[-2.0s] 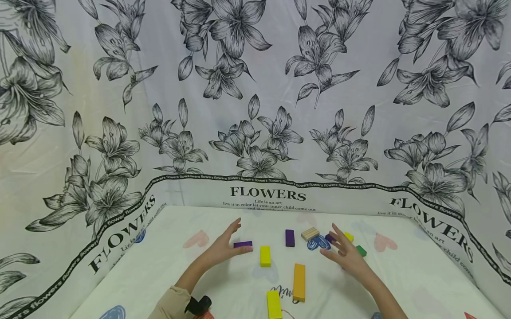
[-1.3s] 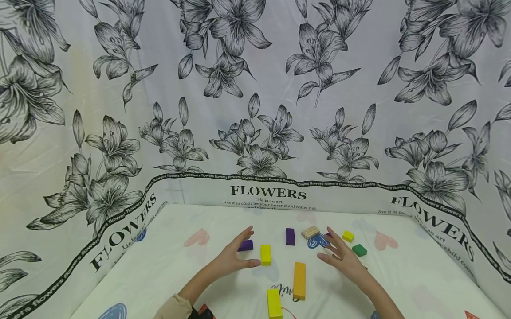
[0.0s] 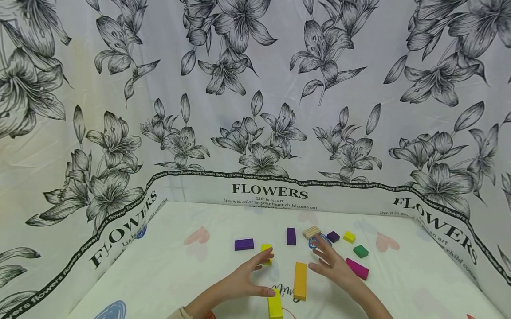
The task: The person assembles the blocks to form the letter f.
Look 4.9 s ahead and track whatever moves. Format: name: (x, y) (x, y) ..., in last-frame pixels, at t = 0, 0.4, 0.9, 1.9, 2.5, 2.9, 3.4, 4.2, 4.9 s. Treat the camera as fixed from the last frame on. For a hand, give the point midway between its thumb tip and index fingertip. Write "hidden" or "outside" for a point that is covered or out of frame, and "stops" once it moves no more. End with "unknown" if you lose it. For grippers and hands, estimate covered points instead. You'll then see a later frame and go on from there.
left hand: (270, 270) (272, 277) (273, 286) (276, 292) stops
right hand: (308, 250) (304, 252) (300, 254) (296, 263) (294, 269) stops

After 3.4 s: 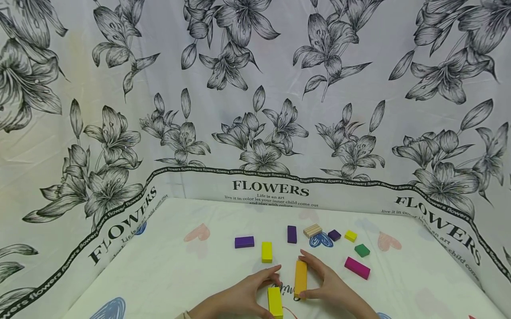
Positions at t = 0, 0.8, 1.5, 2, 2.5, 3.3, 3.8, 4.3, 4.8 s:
right hand: (293, 272) (293, 273) (295, 270) (293, 270) (291, 276) (290, 277) (295, 271) (316, 258) (337, 257)

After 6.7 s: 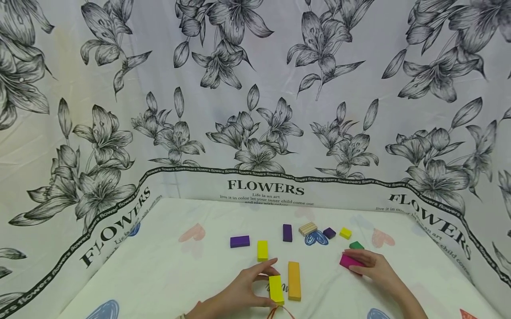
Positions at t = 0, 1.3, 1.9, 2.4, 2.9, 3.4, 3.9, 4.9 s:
yellow rectangular block: (276, 290) (292, 298) (295, 304) (297, 307) stops
left hand: (273, 282) (288, 291) (293, 296) (293, 300) (294, 302) (295, 306) stops

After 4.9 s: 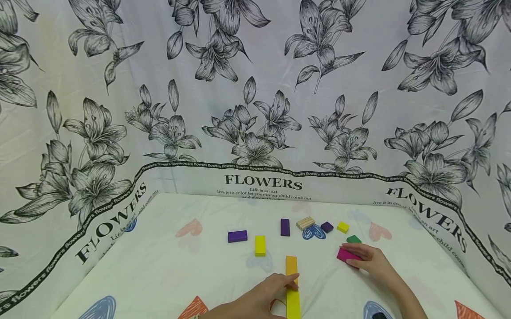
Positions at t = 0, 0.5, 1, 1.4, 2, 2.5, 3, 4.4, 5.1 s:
left hand: (293, 301) (293, 294) (290, 286) stops
right hand: (339, 254) (340, 254) (339, 253) (339, 251) (333, 241) (320, 239) (300, 235) (264, 242) (258, 245)

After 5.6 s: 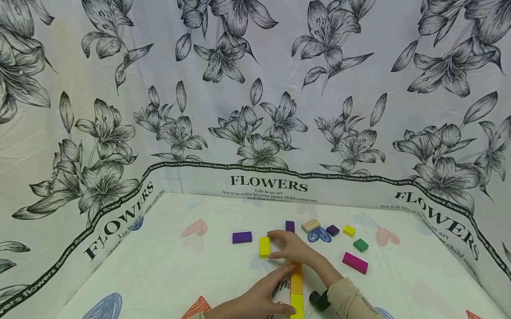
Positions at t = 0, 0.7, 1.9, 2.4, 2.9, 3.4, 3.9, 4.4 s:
yellow rectangular block: (264, 247) (265, 247) (267, 245) (274, 243) (284, 245) (291, 246) (294, 248) (295, 248)
right hand: (262, 247) (260, 246) (263, 246) (271, 242) (281, 243) (287, 244) (291, 246) (291, 247)

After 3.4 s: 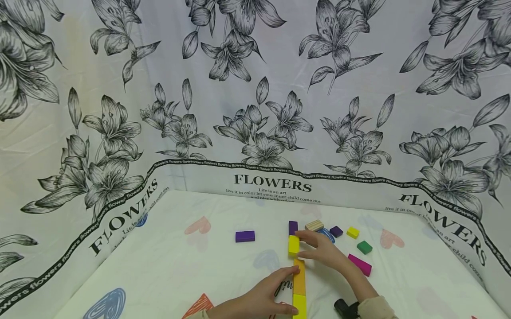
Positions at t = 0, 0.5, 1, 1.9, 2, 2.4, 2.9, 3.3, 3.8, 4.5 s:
right hand: (290, 245) (294, 246) (294, 247) (295, 249) (295, 249) (296, 248) (298, 248) (305, 245) (326, 245) (349, 255)

